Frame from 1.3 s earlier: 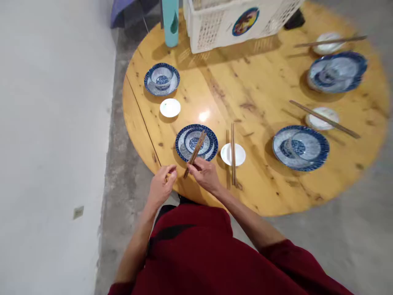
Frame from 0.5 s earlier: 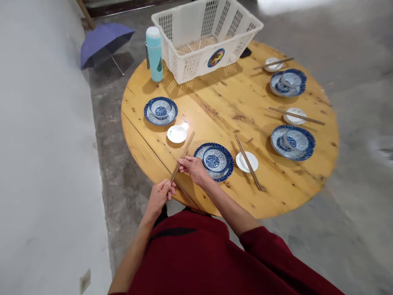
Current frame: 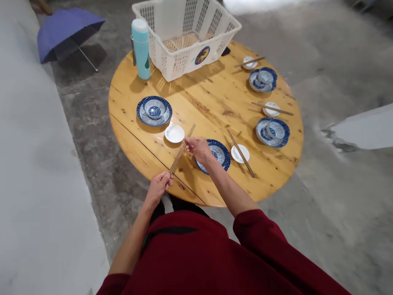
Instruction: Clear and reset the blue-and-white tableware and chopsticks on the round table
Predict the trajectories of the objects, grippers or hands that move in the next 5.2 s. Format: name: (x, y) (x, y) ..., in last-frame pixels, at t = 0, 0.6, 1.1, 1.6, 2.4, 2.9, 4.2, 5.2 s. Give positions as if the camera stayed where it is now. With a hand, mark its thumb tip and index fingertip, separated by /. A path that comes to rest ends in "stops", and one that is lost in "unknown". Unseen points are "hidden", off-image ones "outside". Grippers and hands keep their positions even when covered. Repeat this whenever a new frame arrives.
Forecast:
pair of brown wooden chopsticks: (182, 148) (178, 130) (176, 130) (176, 130) (172, 132) stops
left hand: (171, 173)/(173, 180) (166, 146)/(167, 152) (162, 145)/(165, 151) (162, 145)/(164, 152) (147, 152)/(150, 159) (152, 159)/(154, 161) (143, 188)/(146, 189) (232, 212)/(231, 210)
right hand: (183, 139)/(186, 141) (184, 120)/(185, 121) (183, 121)/(185, 122) (182, 120)/(184, 122) (192, 119)/(192, 121) (195, 150)/(193, 151) (177, 192)/(175, 192) (250, 229)/(239, 225)

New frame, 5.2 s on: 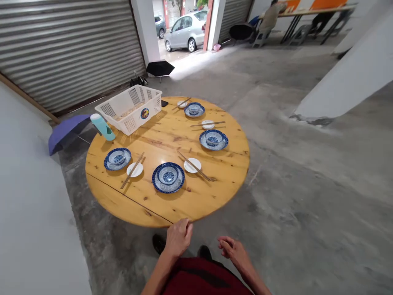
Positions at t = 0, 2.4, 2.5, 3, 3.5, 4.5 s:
pair of brown wooden chopsticks: (133, 170) (146, 153) (164, 154) (191, 157) (195, 153) hidden
left hand: (190, 226)/(194, 225) (155, 162)/(153, 165) (171, 163)/(170, 165) (197, 162)/(193, 167) (202, 160)/(202, 163) (256, 99)/(257, 106)

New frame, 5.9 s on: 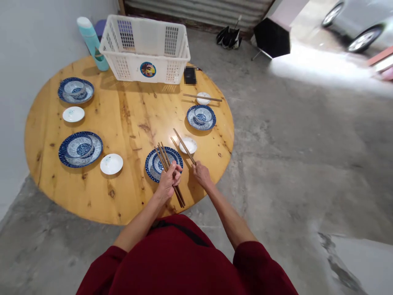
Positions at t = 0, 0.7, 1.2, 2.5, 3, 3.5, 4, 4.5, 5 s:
pair of brown wooden chopsticks: (185, 147) (184, 176) (216, 169) hidden hidden hidden hidden hidden hidden
pair of brown wooden chopsticks: (203, 98) (203, 98) (203, 98) (203, 98) (203, 98) (203, 98) (203, 98) (208, 94) (216, 81)
bundle of brown wooden chopsticks: (171, 175) (176, 176) (211, 172) (297, 139) (270, 107) (259, 76) (251, 78) (229, 90) (238, 67)
left hand: (177, 161)/(181, 170) (190, 166)/(189, 176) (234, 166)/(226, 177) unknown
right hand: (194, 165)/(194, 168) (183, 197)/(182, 194) (208, 197)/(211, 198) (292, 132)/(271, 136) (266, 111)/(260, 120) (248, 83)/(241, 91) (223, 95)/(226, 97) (232, 90)/(230, 96) (246, 82)/(241, 91)

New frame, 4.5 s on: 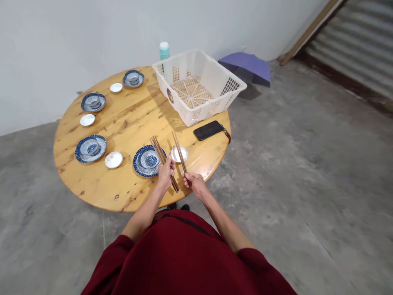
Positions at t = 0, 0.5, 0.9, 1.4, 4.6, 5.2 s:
pair of brown wooden chopsticks: (180, 154) (189, 151) hidden hidden hidden hidden
bundle of brown wooden chopsticks: (166, 164) (179, 154) (187, 158) (188, 161) (220, 126) (214, 59)
left hand: (173, 153)/(174, 163) (193, 153)/(192, 158) (195, 165)/(188, 168) (192, 170)/(185, 168) (237, 153)/(231, 151) (198, 154)/(194, 157)
right hand: (183, 173)/(183, 177) (188, 180)/(185, 184) (188, 166)/(190, 154) (175, 152)/(175, 159) (219, 120)/(220, 126) (210, 63)/(210, 67)

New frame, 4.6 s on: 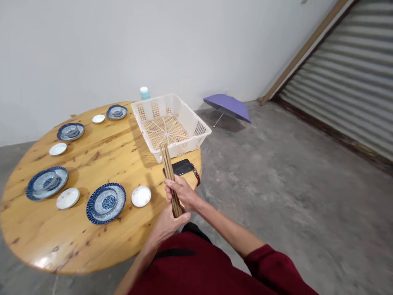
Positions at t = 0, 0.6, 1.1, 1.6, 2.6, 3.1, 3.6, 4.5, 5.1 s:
bundle of brown wooden chopsticks: (172, 182) (179, 110) (189, 133) stops
left hand: (187, 213)/(185, 209) (157, 204)/(156, 204) (164, 193)/(163, 193) (164, 190)/(163, 189) (164, 192)/(163, 191) (163, 195)/(162, 194) (163, 195)/(162, 195) (162, 195)/(160, 196) (164, 192)/(162, 193)
right hand: (164, 180)/(169, 183) (178, 114)/(178, 117) (186, 136)/(188, 139) unknown

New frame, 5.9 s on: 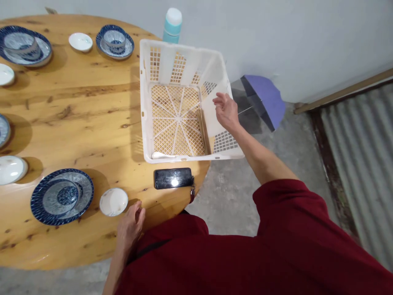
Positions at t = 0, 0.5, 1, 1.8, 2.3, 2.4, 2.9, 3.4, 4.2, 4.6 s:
left hand: (142, 210)/(142, 204) (127, 232)/(129, 222) (103, 260)/(109, 247) (110, 268)/(113, 252) (116, 290)/(117, 274) (120, 294)/(120, 279) outside/(112, 282) outside outside outside
right hand: (214, 105)/(215, 94) (211, 180)/(201, 164) (174, 231)/(169, 221) (165, 247)/(160, 241) (162, 244)/(157, 242) (162, 242)/(157, 240) (155, 247)/(150, 242) outside outside outside

